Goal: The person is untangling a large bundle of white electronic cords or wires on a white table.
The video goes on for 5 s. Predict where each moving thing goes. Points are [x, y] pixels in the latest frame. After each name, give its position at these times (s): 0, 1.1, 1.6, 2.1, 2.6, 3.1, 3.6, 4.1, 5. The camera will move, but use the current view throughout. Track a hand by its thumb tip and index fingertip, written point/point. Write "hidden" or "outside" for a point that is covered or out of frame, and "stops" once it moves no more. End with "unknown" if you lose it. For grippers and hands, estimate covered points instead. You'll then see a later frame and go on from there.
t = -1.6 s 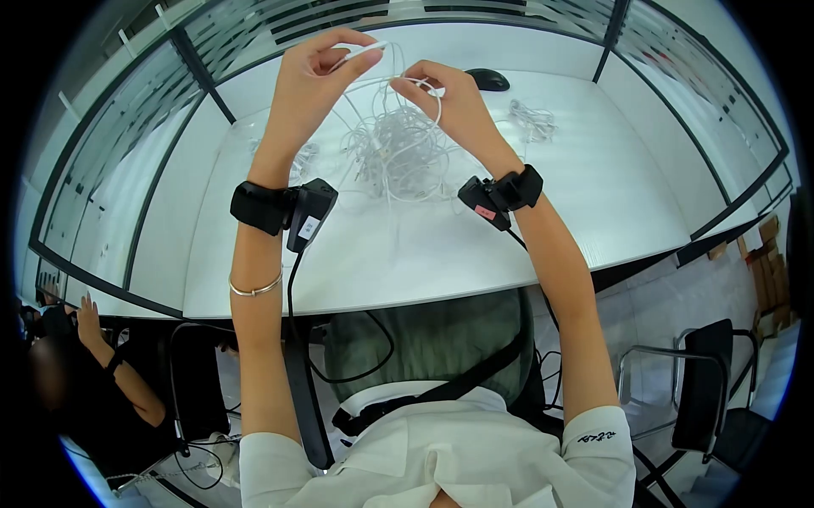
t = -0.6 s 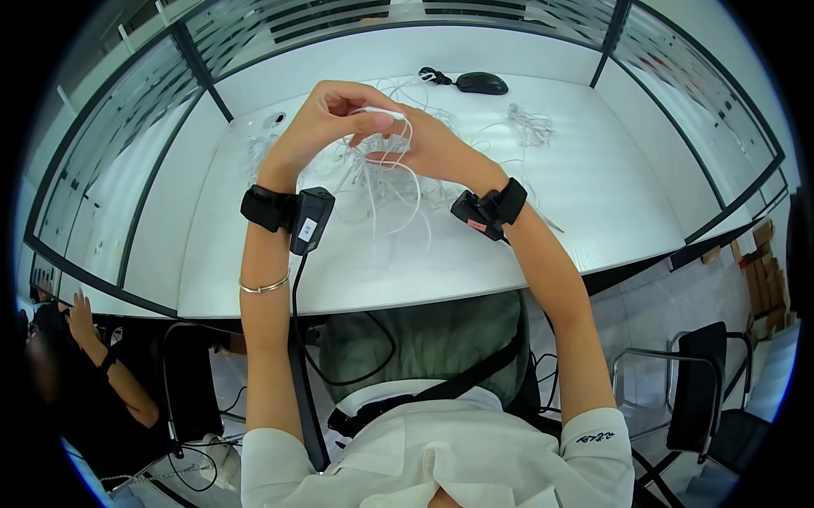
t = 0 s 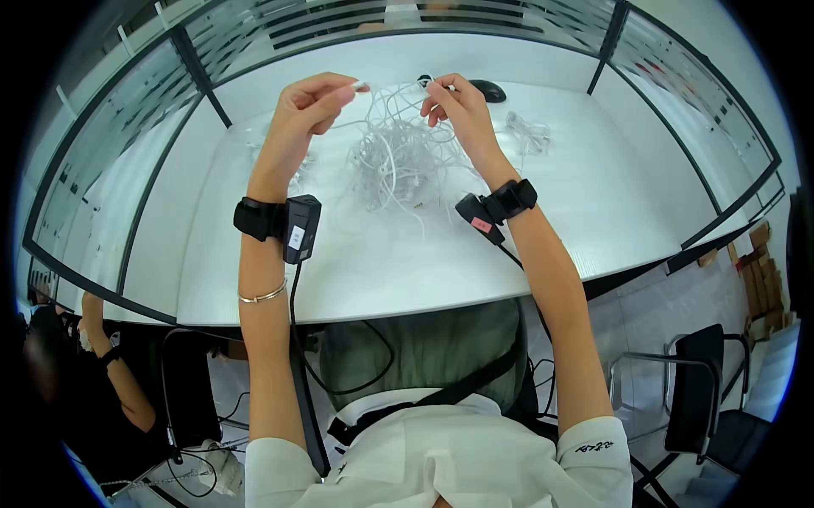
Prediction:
large tangled bundle of white earphone cords: [394, 160] [389, 159] [378, 160] [365, 160] [358, 154] [350, 164] [344, 168] [357, 170] [362, 169]
left hand: [350, 89]/[363, 90] [337, 12]/[339, 13] [283, 34]/[293, 39] [215, 72]/[229, 75] [200, 84]/[213, 87] [202, 84]/[215, 85] [193, 104]/[205, 104] [222, 90]/[237, 82] outside/[302, 5]
right hand: [428, 87]/[428, 95] [369, 100]/[375, 94] [408, 35]/[394, 54] [456, 95]/[460, 88] [511, 69]/[512, 90] [530, 77]/[513, 107] [567, 82]/[566, 100] [506, 105]/[510, 124] [320, 106]/[338, 115]

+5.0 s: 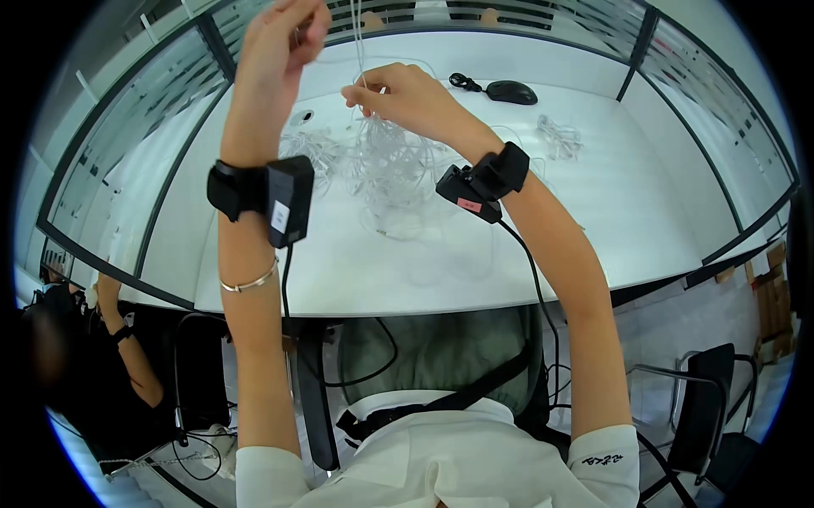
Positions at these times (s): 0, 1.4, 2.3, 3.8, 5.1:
large tangled bundle of white earphone cords: [392, 165] [456, 151] [435, 159] [449, 157] [452, 158]
left hand: outside [364, 30]/[377, 30] [350, 26]/[366, 24] [306, 23]/[309, 18] [216, 99]/[216, 109]
right hand: [350, 98]/[368, 109] [472, 114]/[478, 111] [453, 86]/[452, 93] [509, 48]/[499, 70] [529, 60]/[519, 76]

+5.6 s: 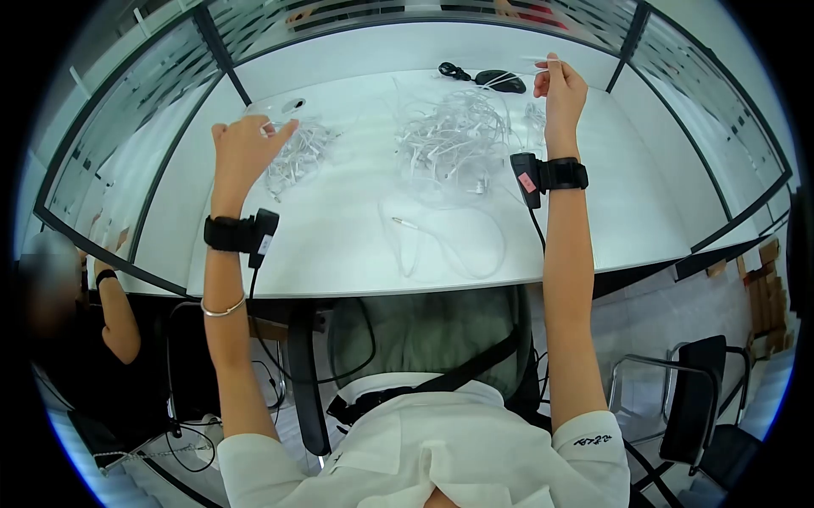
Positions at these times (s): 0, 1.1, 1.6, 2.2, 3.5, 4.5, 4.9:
large tangled bundle of white earphone cords: [452, 140] [453, 140] [428, 134] [430, 152] [425, 153] stops
left hand: [295, 122]/[267, 141] [258, 161]/[261, 137] [391, 96]/[398, 82] [380, 94]/[394, 123] [405, 118]/[402, 116] [400, 116]/[399, 117] [400, 115]/[396, 114]
right hand: [551, 54]/[533, 66] [520, 28]/[491, 44] [393, 51]/[383, 61] [420, 128]/[423, 118] [422, 116]/[428, 110] [426, 129]/[418, 114] [415, 123]/[418, 114]

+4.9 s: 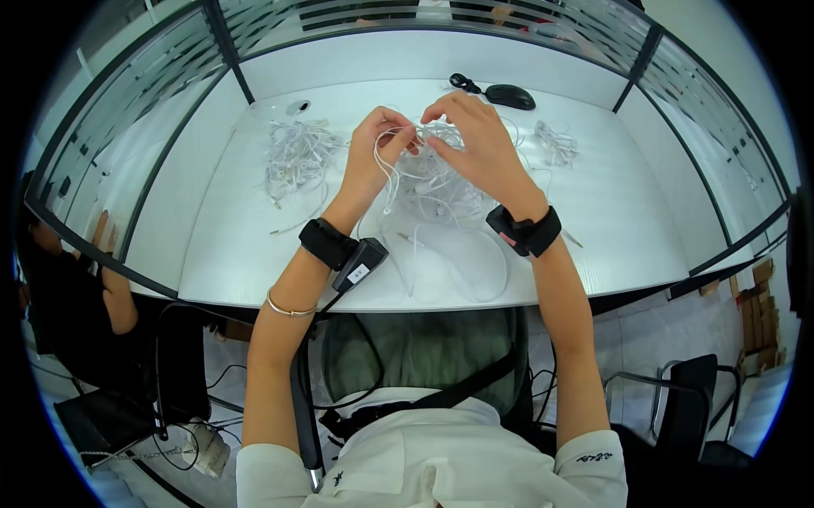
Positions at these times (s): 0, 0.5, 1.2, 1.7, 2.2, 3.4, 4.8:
left hand: [413, 128]/[409, 128] [405, 127]/[401, 128] [407, 127]/[402, 131] [407, 124]/[402, 127] [414, 130]/[408, 134] [397, 123]/[398, 128] [397, 107]/[393, 110]
right hand: [430, 139]/[433, 130] [430, 139]/[435, 133] [443, 116]/[459, 129] [437, 145]/[428, 139] [440, 137]/[440, 133] [433, 138]/[444, 131] [427, 142]/[418, 132]

